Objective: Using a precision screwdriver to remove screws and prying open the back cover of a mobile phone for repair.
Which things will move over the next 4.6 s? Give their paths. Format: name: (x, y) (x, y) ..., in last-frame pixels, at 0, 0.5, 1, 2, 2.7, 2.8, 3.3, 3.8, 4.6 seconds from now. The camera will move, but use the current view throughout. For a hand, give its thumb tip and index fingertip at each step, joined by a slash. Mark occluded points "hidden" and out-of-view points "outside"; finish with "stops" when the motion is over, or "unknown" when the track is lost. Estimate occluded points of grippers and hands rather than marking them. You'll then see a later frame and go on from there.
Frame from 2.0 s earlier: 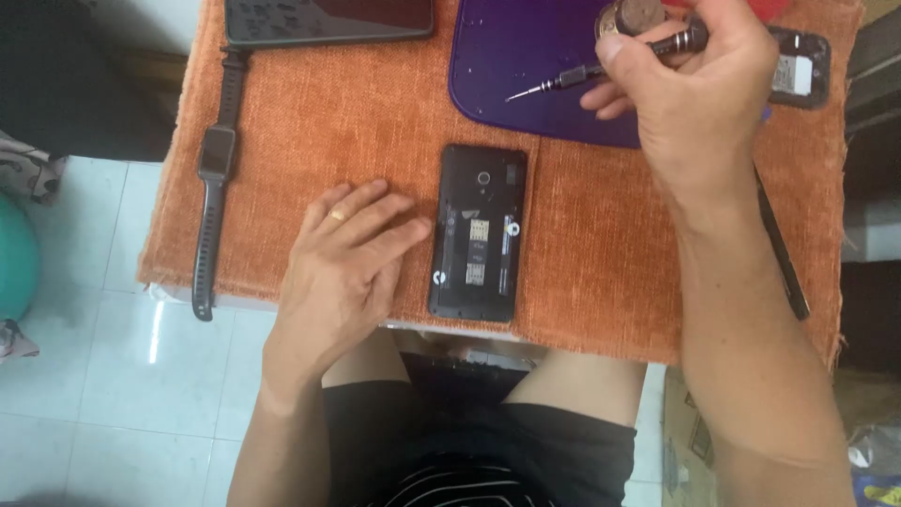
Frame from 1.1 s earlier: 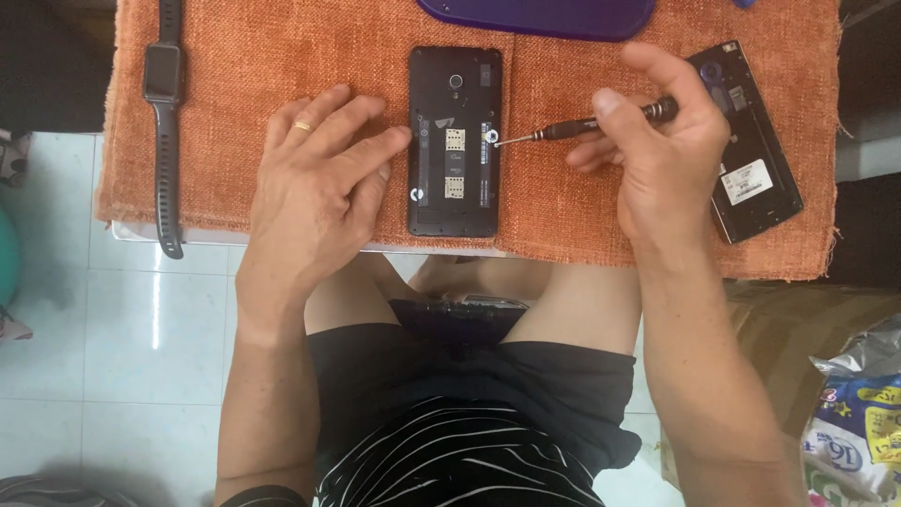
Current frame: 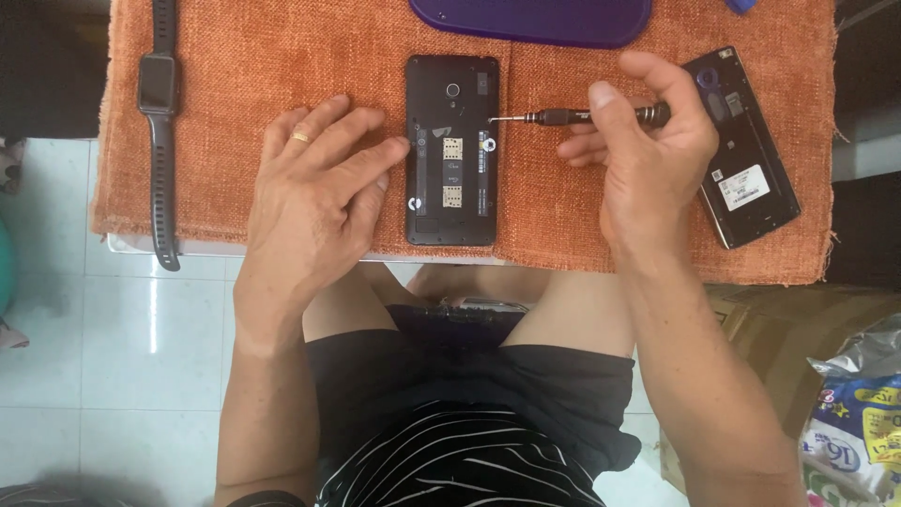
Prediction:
black precision screwdriver: (581, 117) (584, 185) (583, 188) (580, 189) (586, 192) (583, 193) (581, 194) (579, 198) (537, 181)
left hand: (380, 163)/(404, 147) (379, 160)/(403, 148) (380, 158)/(402, 146) (491, 246)/(491, 210) (482, 219)/(493, 198) (475, 211)/(485, 192) (475, 209)/(483, 192) (473, 222)/(471, 190) (468, 240)/(453, 212)
right hand: (592, 89)/(618, 60) (596, 155)/(614, 128) (596, 157)/(614, 133) (589, 158)/(608, 136) (598, 160)/(621, 136) (593, 160)/(619, 138) (588, 162)/(614, 136) (592, 169)/(614, 146) (501, 168)/(493, 140)

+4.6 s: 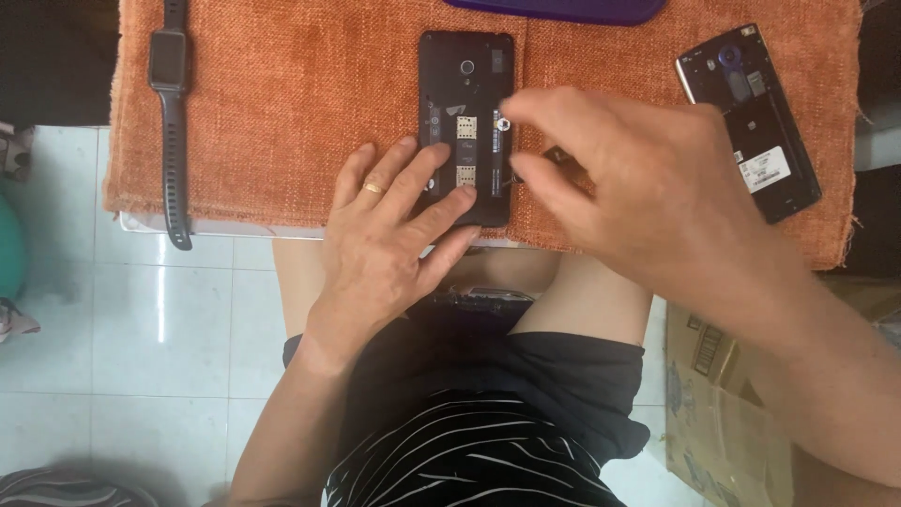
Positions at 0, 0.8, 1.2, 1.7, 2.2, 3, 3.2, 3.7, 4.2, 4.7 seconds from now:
black precision screwdriver: (558, 158) (557, 155) (542, 176) (546, 172) (539, 154) (547, 149) (539, 155) hidden hidden hidden
left hand: (483, 222)/(468, 193) (485, 224)/(470, 193) (489, 227)/(489, 197) (497, 225)/(490, 193) (496, 223)/(488, 193) (495, 213)/(490, 191) stops
right hand: (521, 145)/(514, 114) (517, 143)/(509, 125) (532, 168)/(497, 154) (525, 163)/(485, 156) (515, 131)/(486, 117) (514, 143)/(511, 132) (519, 151)/(503, 145) (515, 168)/(463, 169) (525, 175)/(457, 168) (513, 151)/(463, 136)

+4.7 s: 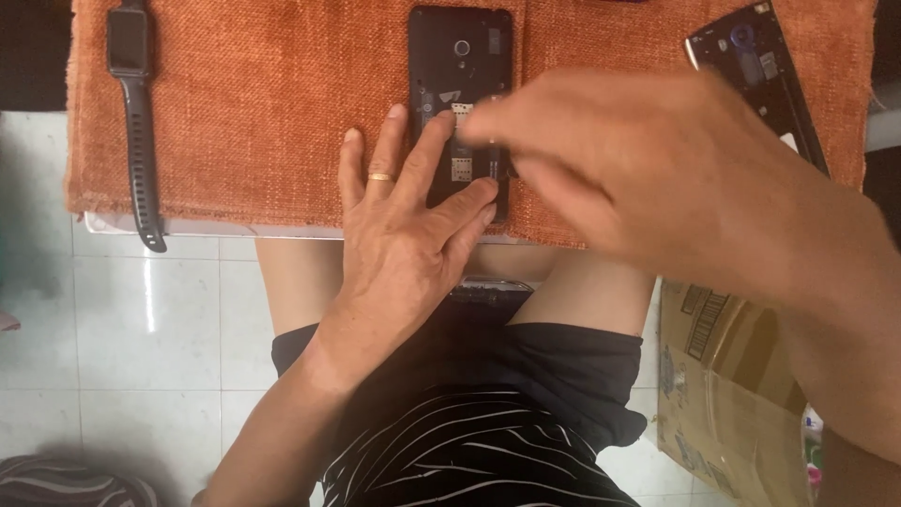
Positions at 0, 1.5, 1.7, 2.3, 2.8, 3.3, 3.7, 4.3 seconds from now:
black precision screwdriver: hidden (515, 169) (522, 164) (522, 168) (524, 168) (555, 143) (522, 172) (515, 166)
right hand: (520, 148)/(465, 132) (535, 160)/(463, 141) (533, 151)/(474, 126) (544, 168)/(475, 142) (543, 167)/(472, 143) (517, 142)/(513, 116) (538, 160)/(476, 143) (527, 172)/(478, 149)

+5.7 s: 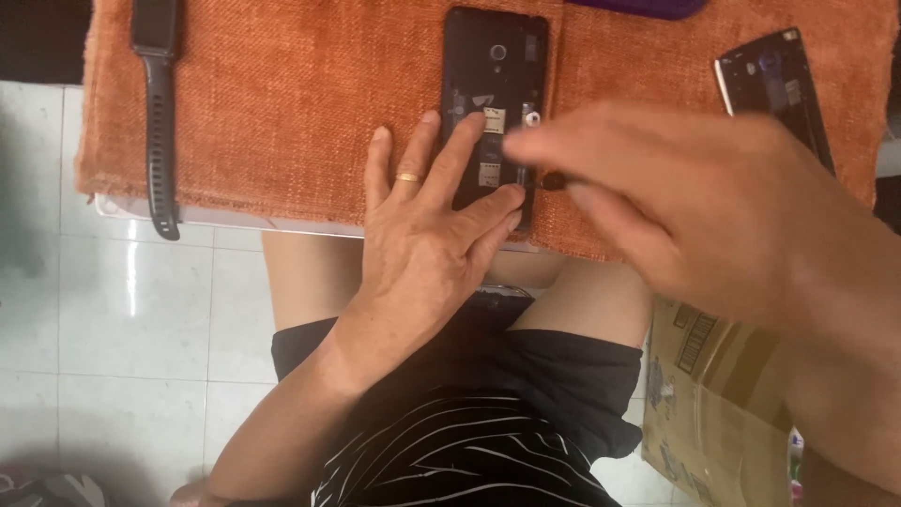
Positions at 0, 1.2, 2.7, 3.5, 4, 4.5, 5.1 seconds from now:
left hand: (518, 215)/(519, 192) (519, 213)/(519, 192) (508, 216)/(499, 203) (515, 211)/(514, 191) stops
right hand: (588, 185)/(513, 146) (587, 181)/(523, 151) (566, 173)/(546, 155) (553, 176)/(520, 143) (582, 187)/(516, 152) (566, 151)/(530, 119) (575, 171)/(525, 125)

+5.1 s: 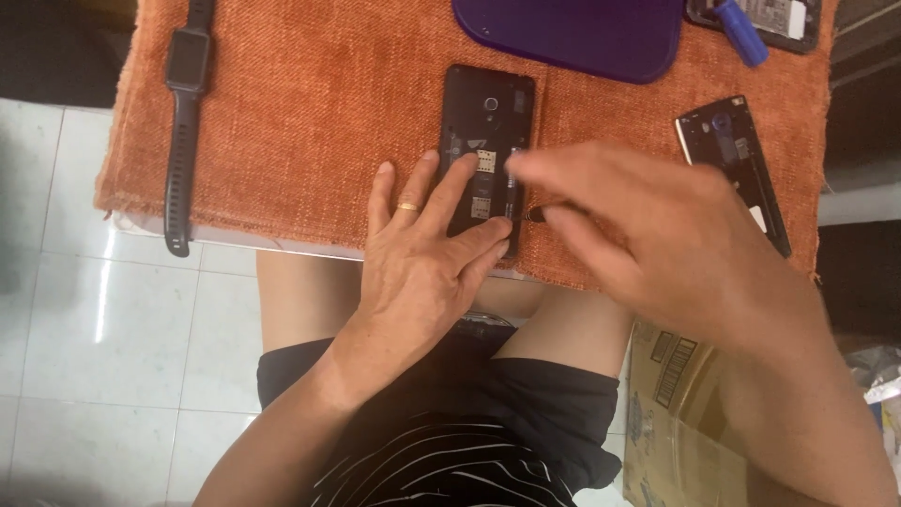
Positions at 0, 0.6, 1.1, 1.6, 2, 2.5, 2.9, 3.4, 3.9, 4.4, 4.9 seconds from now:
black precision screwdriver: (545, 213) (544, 217) (562, 205) (564, 205) (559, 209) (552, 214) (550, 217) (547, 221) (552, 218) (574, 208) (583, 202)
right hand: (559, 208)/(516, 167) (553, 225)/(510, 190) (563, 202)/(524, 166) (549, 189)/(542, 161) (563, 229)/(502, 205) (564, 218)/(521, 179) (548, 214)/(525, 193) (553, 233)/(516, 198) (570, 228)/(520, 184) (563, 213)/(532, 168) (557, 201)/(541, 164)

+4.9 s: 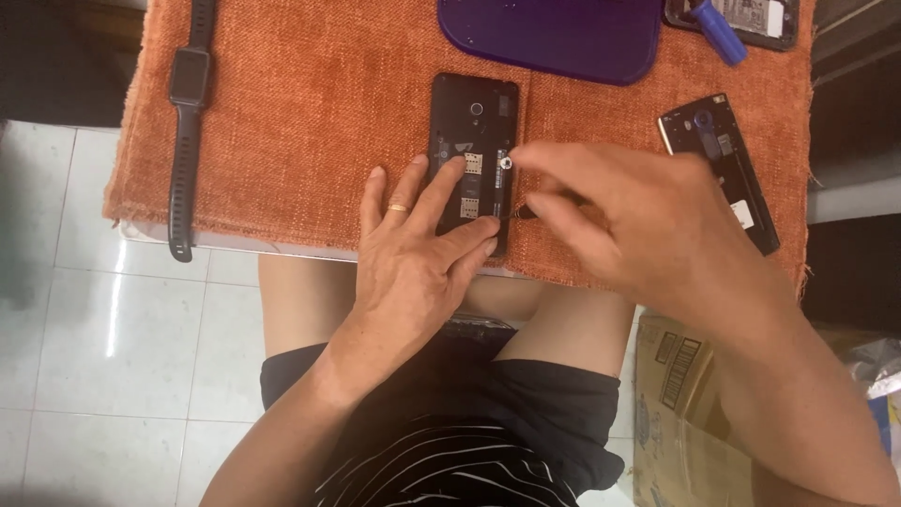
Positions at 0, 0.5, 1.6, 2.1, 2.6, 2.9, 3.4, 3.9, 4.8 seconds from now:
black precision screwdriver: (560, 197) (554, 201) (554, 203) (546, 208) (539, 209) (538, 207) (545, 204) (552, 201) (540, 197)
right hand: (537, 197)/(519, 162) (537, 203)/(518, 177) (538, 204)/(518, 184) (535, 220)/(504, 176) (550, 222)/(495, 176) (534, 221)/(491, 178) (531, 213)/(482, 175) (536, 207)/(495, 158) (508, 202)/(490, 151)

